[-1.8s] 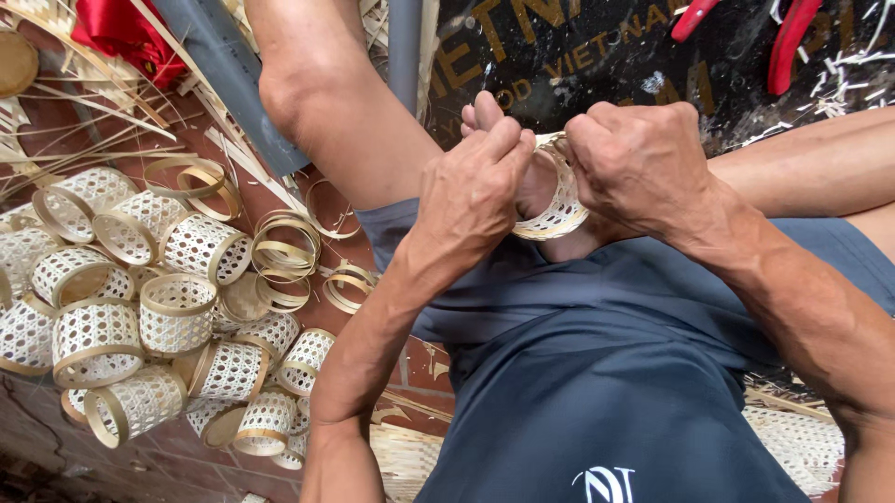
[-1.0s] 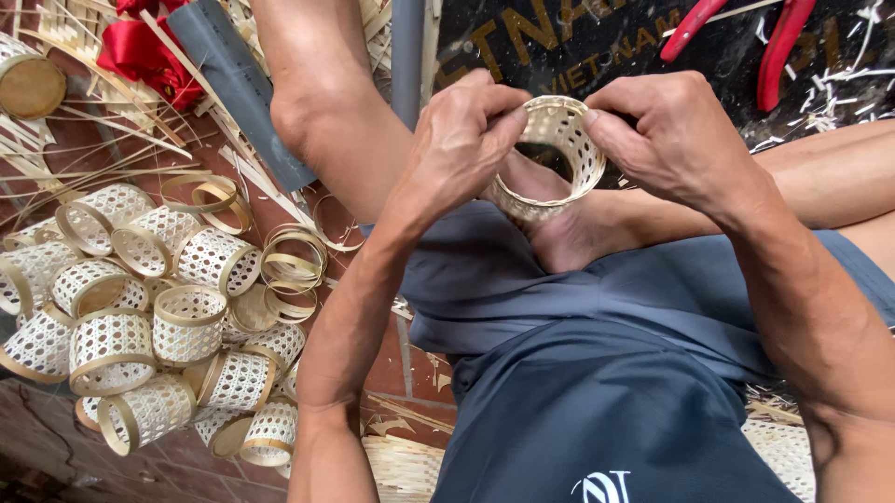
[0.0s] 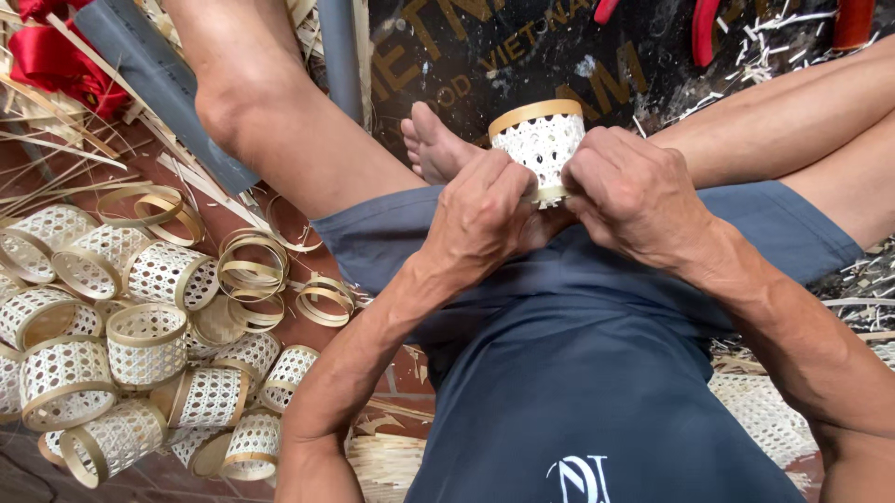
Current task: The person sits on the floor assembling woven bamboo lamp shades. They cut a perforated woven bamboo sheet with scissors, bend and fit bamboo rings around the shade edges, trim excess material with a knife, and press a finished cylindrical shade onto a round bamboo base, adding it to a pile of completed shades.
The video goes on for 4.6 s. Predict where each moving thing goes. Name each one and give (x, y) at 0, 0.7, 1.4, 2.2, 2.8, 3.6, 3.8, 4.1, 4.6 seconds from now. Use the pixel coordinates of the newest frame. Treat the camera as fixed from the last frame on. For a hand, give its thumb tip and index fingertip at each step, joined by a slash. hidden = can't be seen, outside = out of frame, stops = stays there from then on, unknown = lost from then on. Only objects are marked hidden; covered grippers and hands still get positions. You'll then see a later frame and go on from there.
perforated woven bamboo cylinder shade: (538, 149) (561, 168) (547, 155) (549, 144) (559, 149) (556, 139) (561, 144) (563, 154) (552, 149)
left hand: (525, 195)/(520, 190) (516, 202)/(518, 193) (501, 178)/(483, 168) (526, 184)/(501, 153) (536, 189)/(511, 158) (529, 102)/(529, 80) (536, 109)/(542, 90) (530, 107)/(545, 94) (517, 106)/(515, 100)
right hand: (572, 196)/(579, 182) (549, 206)/(554, 187) (568, 164)/(582, 153) (568, 170)/(597, 146) (572, 170)/(604, 155) (579, 107)/(591, 89) (585, 111)/(599, 91) (566, 102)/(573, 92) (561, 110)/(571, 97)

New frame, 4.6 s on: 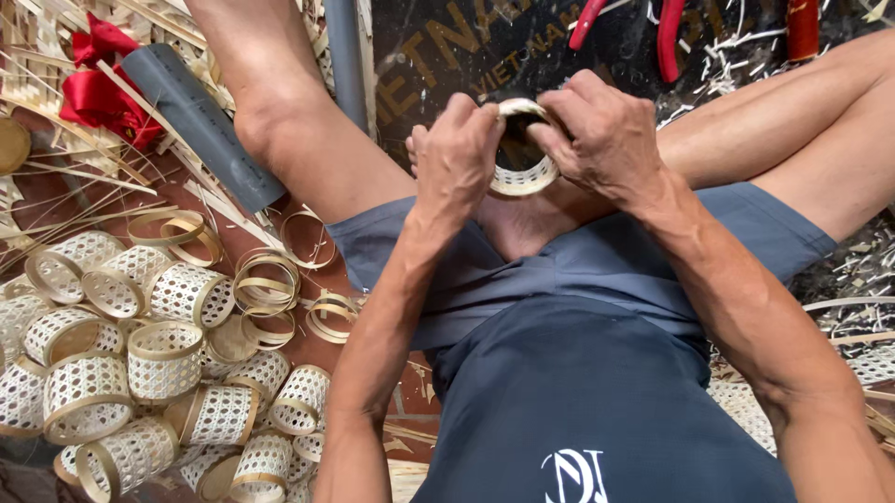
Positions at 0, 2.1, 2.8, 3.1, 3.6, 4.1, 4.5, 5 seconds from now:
perforated woven bamboo cylinder shade: (522, 148) (513, 58) (513, 58) (513, 58) (513, 58) (513, 58) (466, 41) (474, 61)
round woven bamboo base disc: hidden hidden outside outside (596, 63) (623, 22) (524, 109) (541, 107)
left hand: (500, 124)/(498, 118) (480, 144)/(477, 132) (447, 84)/(436, 60) (602, 39)/outside outside outside (476, 113)/(464, 81) (507, 125)/(487, 85)
right hand: (537, 125)/(545, 113) outside outside outside (643, 18)/(633, 19) (670, 4)/(674, 3) (563, 106)/(565, 96) (582, 100)/(584, 94)

